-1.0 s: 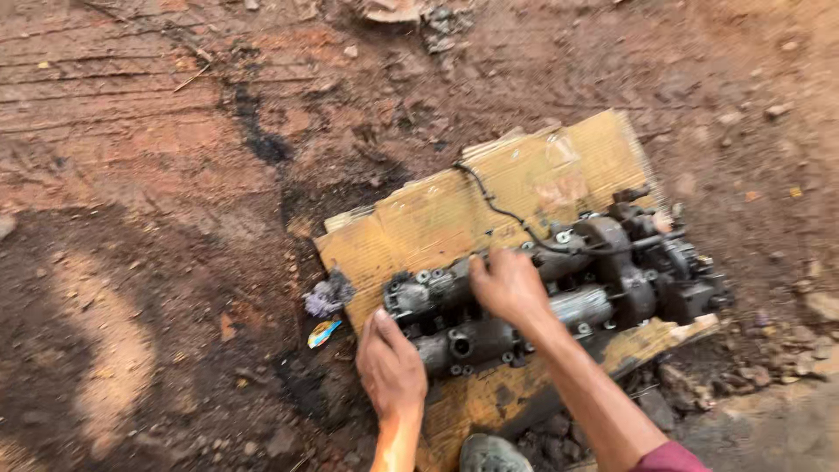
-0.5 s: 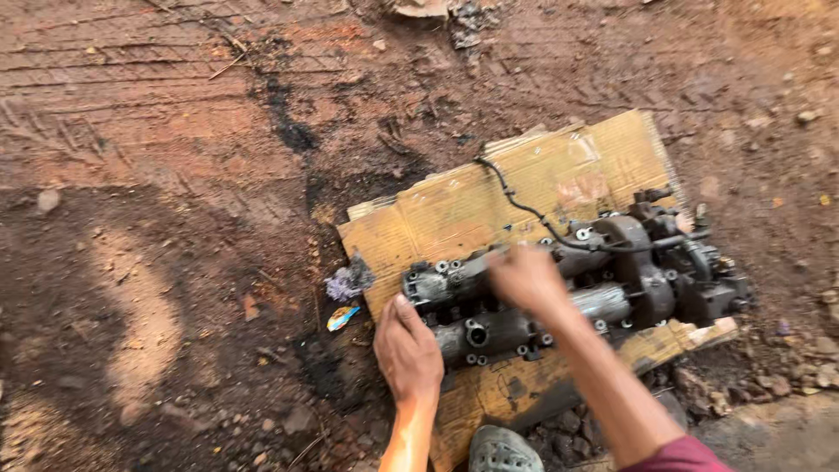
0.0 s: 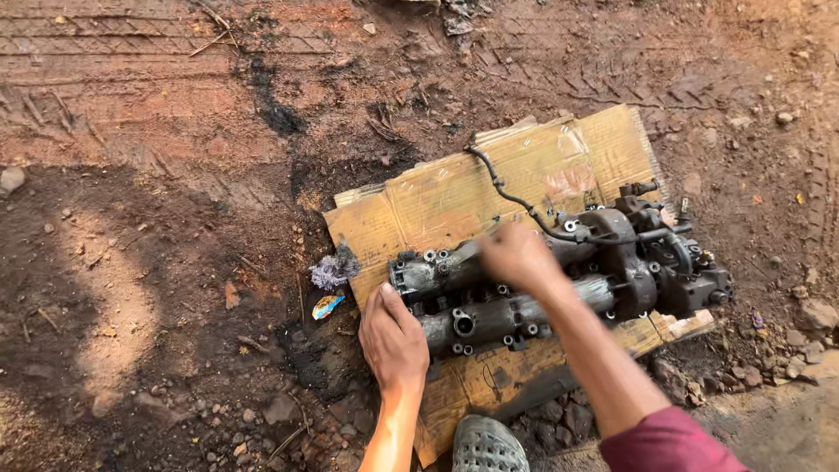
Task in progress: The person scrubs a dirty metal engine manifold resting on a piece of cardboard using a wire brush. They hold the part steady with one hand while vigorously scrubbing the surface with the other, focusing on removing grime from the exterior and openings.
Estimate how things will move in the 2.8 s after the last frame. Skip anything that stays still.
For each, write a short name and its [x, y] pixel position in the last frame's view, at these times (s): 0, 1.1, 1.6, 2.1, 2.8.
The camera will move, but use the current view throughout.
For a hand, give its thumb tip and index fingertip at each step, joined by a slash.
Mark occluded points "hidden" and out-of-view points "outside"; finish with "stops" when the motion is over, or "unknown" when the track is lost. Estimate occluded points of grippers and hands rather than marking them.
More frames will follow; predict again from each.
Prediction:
small wire brush: [469, 249] [505, 261] [529, 251] [504, 261] [468, 274]
right hand: [477, 244]/[493, 249] [498, 261]/[516, 270] [517, 246]/[536, 258] [462, 292]/[477, 294] [473, 273]/[491, 266]

